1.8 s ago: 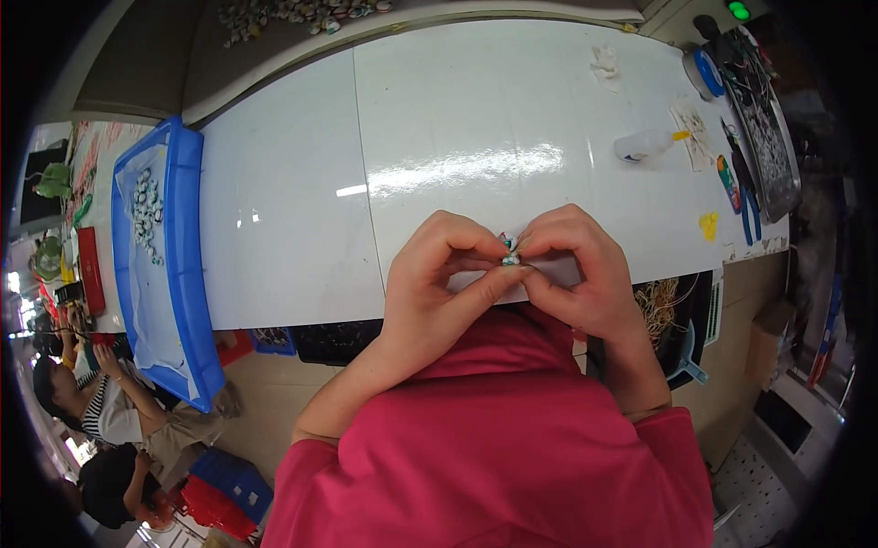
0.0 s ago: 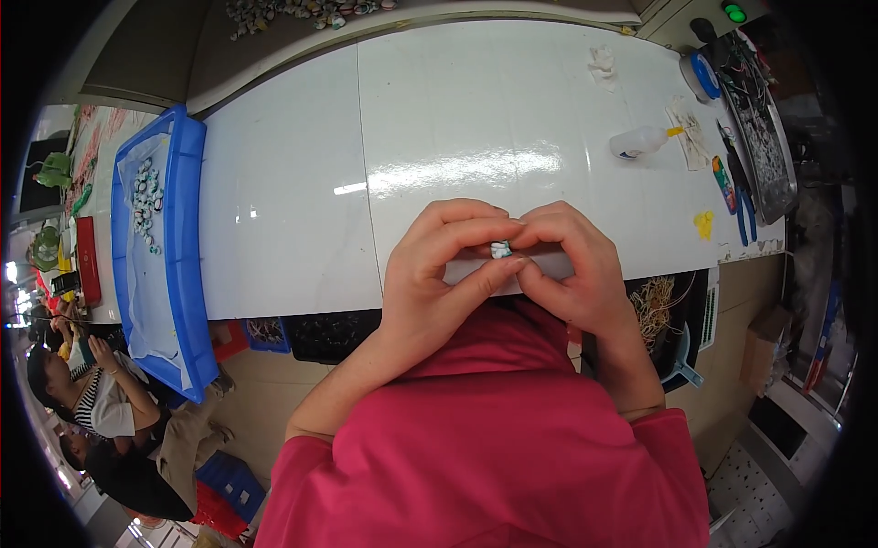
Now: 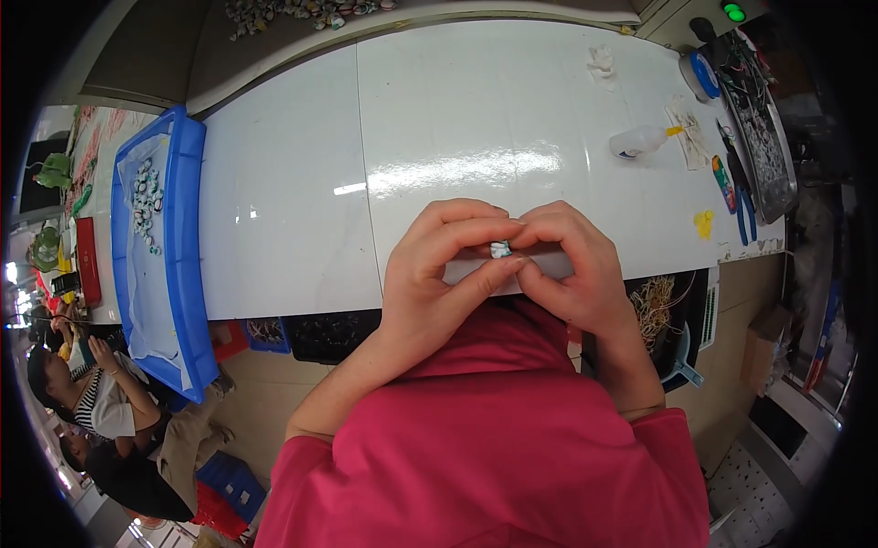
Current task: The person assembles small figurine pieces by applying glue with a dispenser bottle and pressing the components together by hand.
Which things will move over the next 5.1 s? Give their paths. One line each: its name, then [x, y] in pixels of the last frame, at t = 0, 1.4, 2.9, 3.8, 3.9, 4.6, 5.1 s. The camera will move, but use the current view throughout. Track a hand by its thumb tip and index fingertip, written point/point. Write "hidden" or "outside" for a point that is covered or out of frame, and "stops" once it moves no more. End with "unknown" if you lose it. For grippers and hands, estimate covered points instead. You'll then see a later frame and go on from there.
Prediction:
small green and white figurine: [501, 249] [524, 240] [534, 219] [542, 219] [546, 222] [551, 212] [551, 208]
glue bottle with yellow nozzle: [639, 141] [686, 134] [739, 121] [743, 127] [738, 126] [732, 136] [732, 136]
green and orange lighter: [723, 184] [723, 184] [723, 184] [723, 184] [723, 184] [733, 178] [782, 161]
left hand: [510, 263]/[513, 228] [527, 256]/[530, 217] [535, 226]/[529, 200] [545, 239]/[552, 199] [548, 238]/[554, 200] [552, 219]/[557, 192] [555, 216]/[556, 189]
right hand: [523, 259]/[524, 237] [674, 151]/[679, 122] [729, 116]/[751, 115] [743, 124]/[747, 118] [740, 125]/[748, 120] [754, 171]/[757, 152] [789, 132]/[788, 144]

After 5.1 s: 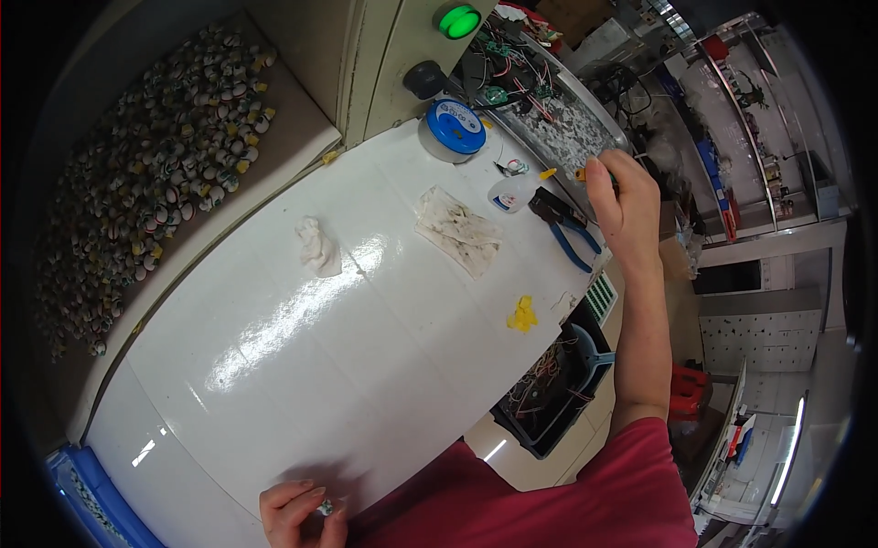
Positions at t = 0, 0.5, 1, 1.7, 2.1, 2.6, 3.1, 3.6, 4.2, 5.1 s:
small green and white figurine: [325, 507] [324, 506] [324, 505] [324, 506] [324, 506] [324, 507] [329, 515] [323, 531] [315, 543] [315, 528]
glue bottle with yellow nozzle: [514, 192] [514, 192] [514, 192] [514, 192] [514, 192] [514, 192] [514, 192] [552, 208] [488, 264] [562, 263]
green and orange lighter: [593, 175] [582, 168] hidden hidden hidden [579, 168] [528, 232] [526, 225] stops
left hand: [333, 503]/[319, 491] [329, 500]/[320, 490] [325, 499]/[320, 490] [325, 501]/[318, 492] [323, 499]/[318, 493] [329, 500]/[323, 490] [341, 517]/[320, 505] [337, 529]/[316, 525] [326, 543]/[305, 540] [328, 528]/[304, 524]

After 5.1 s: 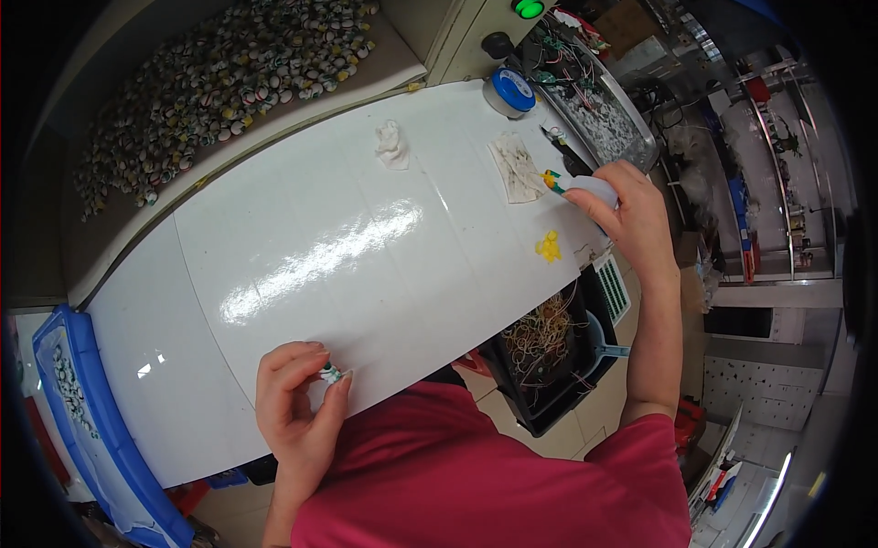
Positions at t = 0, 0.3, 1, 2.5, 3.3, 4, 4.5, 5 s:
small green and white figurine: [331, 373] [333, 372] hidden [348, 380] [346, 363] [338, 371] stops
glue bottle with yellow nozzle: [590, 190] [588, 187] [588, 188] [544, 212] [483, 232] stops
green and orange lighter: [560, 186] [560, 186] [560, 186] [560, 186] [585, 176] [572, 202] stops
right hand: [575, 196]/[598, 186] [573, 194]/[598, 185] [575, 195]/[598, 185] [561, 238]/[558, 199] [592, 190]/[588, 172] [549, 198]/[568, 199] [540, 199]/[556, 198] [539, 200]/[555, 199]

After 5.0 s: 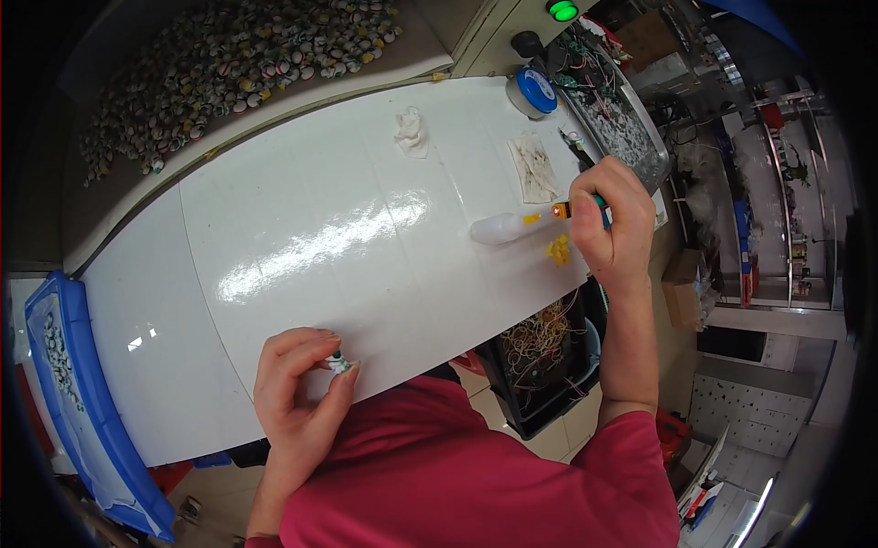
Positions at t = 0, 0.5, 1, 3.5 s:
right hand: [567, 200]/[581, 201] [574, 197]/[584, 201] [563, 201]/[577, 205] [480, 241]/[498, 221]

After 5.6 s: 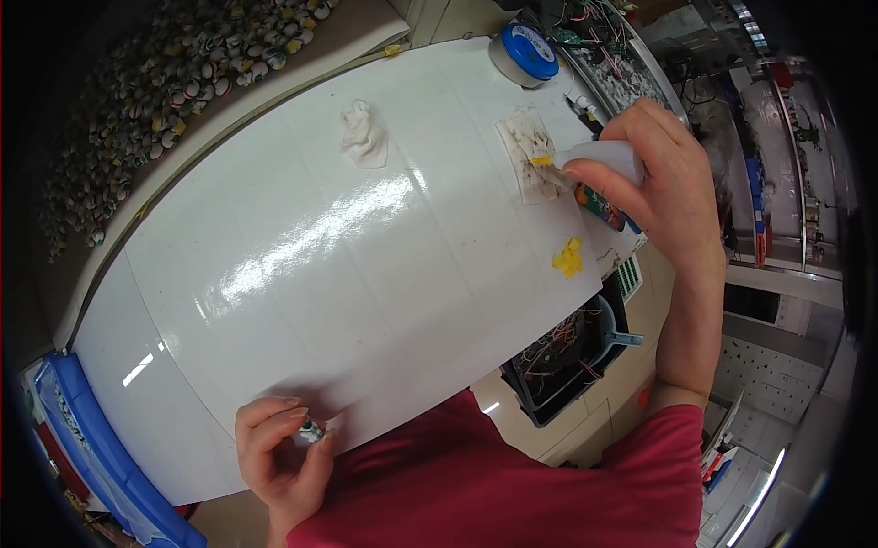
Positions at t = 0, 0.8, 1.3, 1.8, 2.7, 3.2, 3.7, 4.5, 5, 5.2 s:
small green and white figurine: [311, 430] [316, 429] [314, 435] [277, 463] [268, 485] stops
glue bottle with yellow nozzle: [601, 160] [610, 166] [609, 173] [488, 409] [332, 503] [329, 507] [326, 511] [320, 534] [320, 529] [323, 524]
left hand: [328, 436]/[299, 419] [331, 436]/[301, 420] [329, 439]/[303, 424] [291, 467]/[266, 452] [282, 489]/[253, 477] stops
right hand: [577, 177]/[615, 145] [584, 179]/[623, 150] [587, 185]/[624, 160] [540, 440]/[515, 342] [337, 494]/[344, 471] unknown

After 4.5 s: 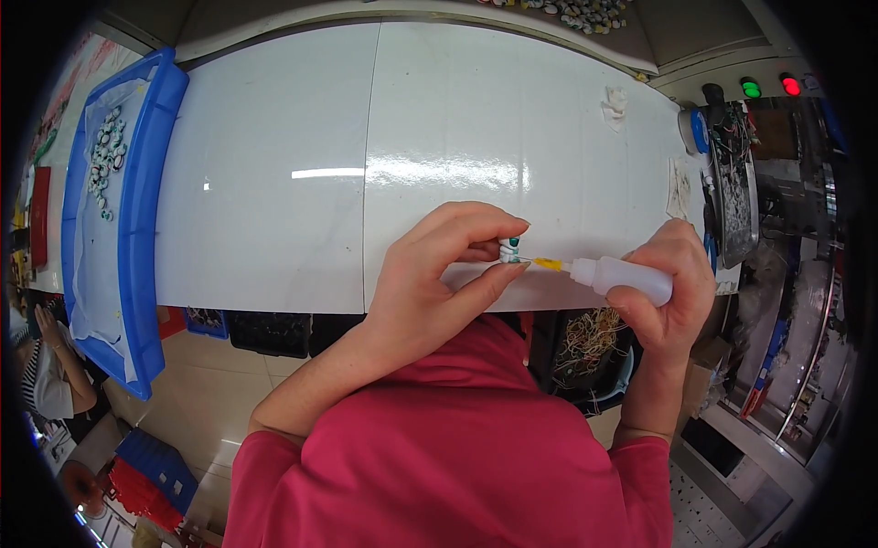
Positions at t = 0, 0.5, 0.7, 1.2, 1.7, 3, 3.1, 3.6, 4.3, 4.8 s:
small green and white figurine: [508, 252] [510, 251] [505, 253] [512, 247] hidden [549, 257] [551, 252] [532, 249] stops
glue bottle with yellow nozzle: [624, 279] [621, 278] [617, 278] [633, 274] [626, 272] [695, 142] [692, 131] [694, 144] stops
right hand: [588, 304]/[634, 262] [586, 298]/[629, 261] [583, 293]/[625, 260] [603, 287]/[641, 255] [596, 285]/[633, 252] [692, 150]/[706, 146] [687, 142]/[702, 138] [541, 276]/[565, 247] stops

